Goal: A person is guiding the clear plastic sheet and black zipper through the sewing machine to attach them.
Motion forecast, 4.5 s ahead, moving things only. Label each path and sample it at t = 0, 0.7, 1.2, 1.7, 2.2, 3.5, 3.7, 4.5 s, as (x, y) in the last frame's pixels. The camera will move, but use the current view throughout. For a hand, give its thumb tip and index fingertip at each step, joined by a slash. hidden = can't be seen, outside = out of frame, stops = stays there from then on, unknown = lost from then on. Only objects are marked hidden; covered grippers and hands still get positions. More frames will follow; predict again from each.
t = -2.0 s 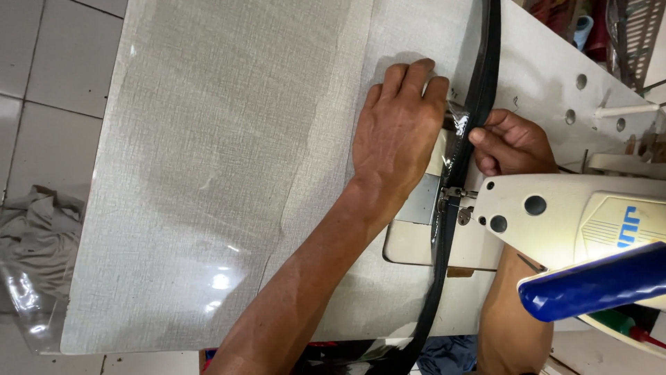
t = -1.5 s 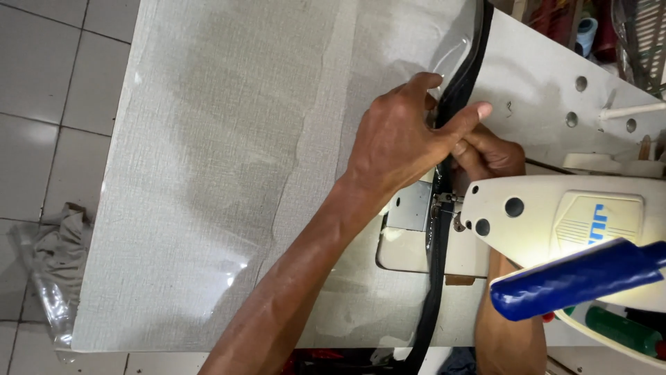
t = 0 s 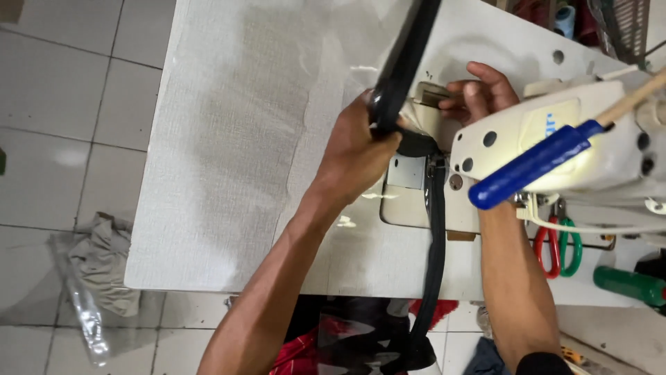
clear plastic sheet with black zipper: (433, 193) (430, 161) (423, 163) (430, 159) (435, 174) (430, 248) (467, 292) (525, 353)
left hand: (389, 140)/(404, 121) (382, 132)/(364, 104) (375, 129)/(356, 101) (381, 129)/(364, 104) (408, 133)/(385, 90) (353, 356)/(363, 352) outside (425, 230)/(502, 169)
right hand: (469, 86)/(470, 68) (462, 59)/(456, 49) (454, 77)/(443, 68) (464, 49)/(448, 40) (497, 111)/(491, 109) (560, 187)/(494, 175) (500, 262)/(473, 226) (417, 328)/(420, 298)

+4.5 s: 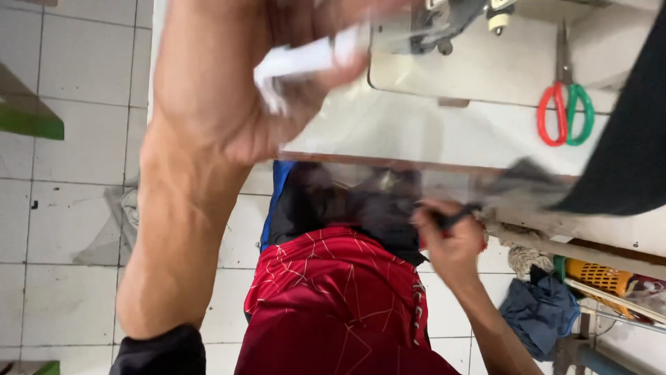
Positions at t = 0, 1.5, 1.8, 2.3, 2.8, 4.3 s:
clear plastic sheet with black zipper: (489, 193) (409, 187) (408, 192) (422, 143) (421, 132) (424, 133)
left hand: outside (336, 291)/(344, 286) (333, 285)/(338, 285) (438, 120)/(431, 72) (436, 117)/(422, 71) (434, 111)/(422, 80)
right hand: (415, 224)/(419, 201) (411, 127)/(421, 92) (408, 144)/(413, 99) (409, 148)/(411, 111) (415, 151)/(415, 110) (420, 134)/(420, 98)

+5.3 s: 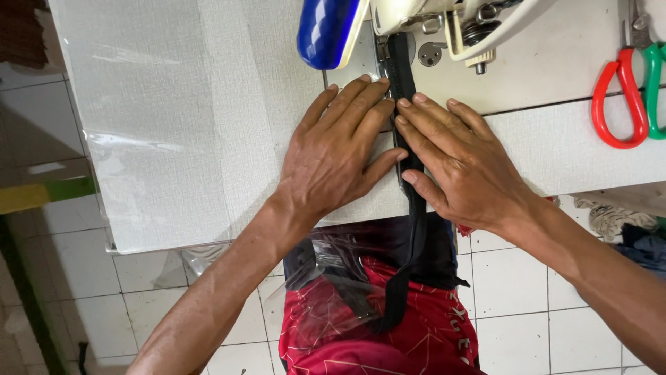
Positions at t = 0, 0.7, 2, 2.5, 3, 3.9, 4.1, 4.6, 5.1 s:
clear plastic sheet with black zipper: (408, 167) (411, 163) (413, 159) (414, 159) (412, 206) (412, 234) (411, 228) (410, 211) (415, 198)
left hand: (409, 148)/(394, 99) (412, 143)/(394, 100) (413, 143)/(395, 101) (413, 142)/(395, 94) (336, 282)/(294, 252) (357, 354)/(364, 335) (355, 331)/(360, 322) (376, 278)/(345, 238) (430, 212)/(400, 131)
right hand: (404, 168)/(397, 120) (404, 162)/(399, 115) (409, 157)/(403, 113) (407, 156)/(402, 111) (402, 169)/(400, 124) (399, 178)/(404, 142) (394, 193)/(401, 147) (397, 227)/(391, 161) (413, 219)/(405, 164)

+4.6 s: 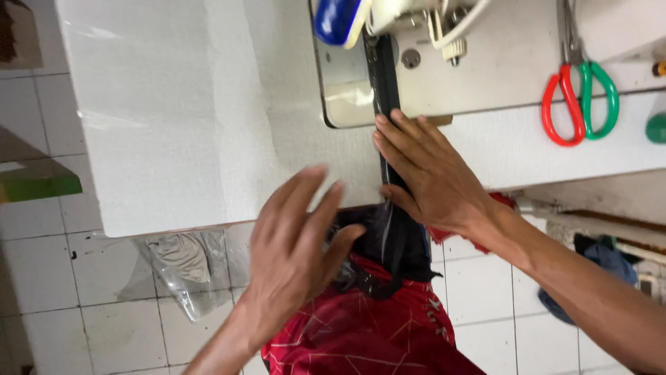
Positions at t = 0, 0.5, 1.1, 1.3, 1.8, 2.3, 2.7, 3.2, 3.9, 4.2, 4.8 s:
clear plastic sheet with black zipper: (390, 177) (394, 166) (394, 163) (396, 159) (398, 159) (400, 154) (400, 155) (399, 153) (397, 155) (392, 153) (395, 182)
left hand: (362, 225)/(338, 185) (406, 176)/(382, 109) (405, 165)/(383, 105) (403, 162)/(384, 101) (401, 156)/(385, 103) (406, 158)/(389, 105) (405, 168)/(389, 98) (400, 156)/(386, 108) (399, 153)/(379, 114) (387, 188)/(379, 160) (333, 297)/(346, 292)
right hand: (379, 192)/(374, 134) (392, 189)/(386, 139) (393, 175)/(386, 130) (393, 171)/(388, 127) (394, 164)/(389, 123) (397, 161)/(392, 122) (398, 159)/(393, 123) (397, 161)/(391, 120) (392, 169)/(389, 119) (387, 160)/(385, 114) (396, 155)/(403, 101)

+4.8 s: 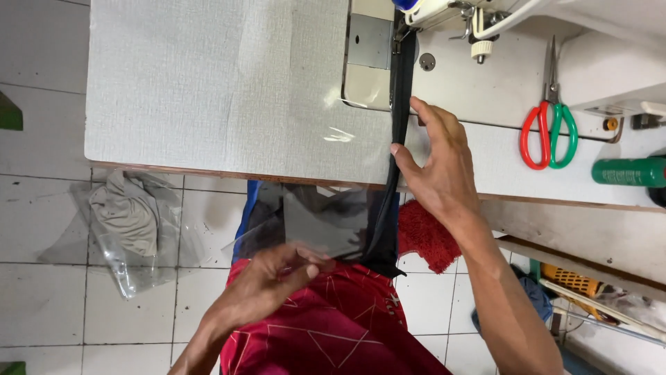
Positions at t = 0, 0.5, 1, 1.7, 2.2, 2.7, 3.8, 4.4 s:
clear plastic sheet with black zipper: (392, 172) (401, 194) (400, 200) (403, 164) (400, 166) (401, 165) (412, 159) (416, 154)
left hand: (316, 271)/(327, 268) (325, 327)/(330, 298) (312, 306)/(307, 293) (413, 165)/(407, 96) (407, 166)/(404, 94) (409, 160)/(403, 94) (410, 152)/(405, 99) (416, 155)/(409, 101)
right hand: (396, 149)/(412, 101) (399, 145)/(399, 121) (396, 176)/(402, 131) (400, 173)/(398, 137) (398, 173)/(398, 133) (401, 169)/(401, 130) (407, 159)/(408, 121) (413, 157)/(412, 124)

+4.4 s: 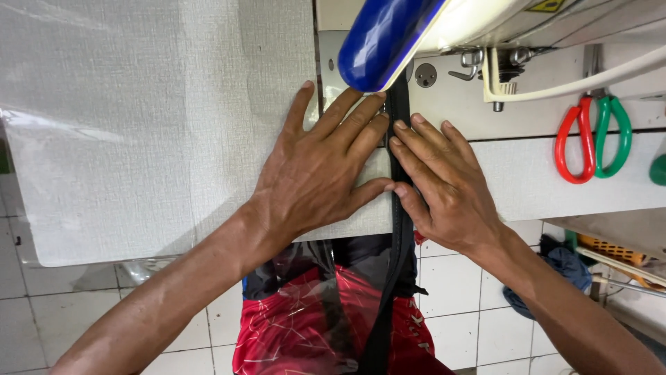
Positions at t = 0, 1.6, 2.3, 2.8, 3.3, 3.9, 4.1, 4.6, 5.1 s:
clear plastic sheet with black zipper: (400, 179) (404, 241) (400, 253) (400, 254) (408, 209) (400, 189) (402, 187) (405, 184) (412, 182)
right hand: (397, 183)/(393, 142) (400, 183)/(404, 125) (395, 184)/(406, 147) (387, 218)/(393, 153) (393, 227)/(396, 161) (392, 200)/(391, 147) (392, 193)/(394, 139) (395, 191)/(397, 143) (410, 188)/(412, 146)

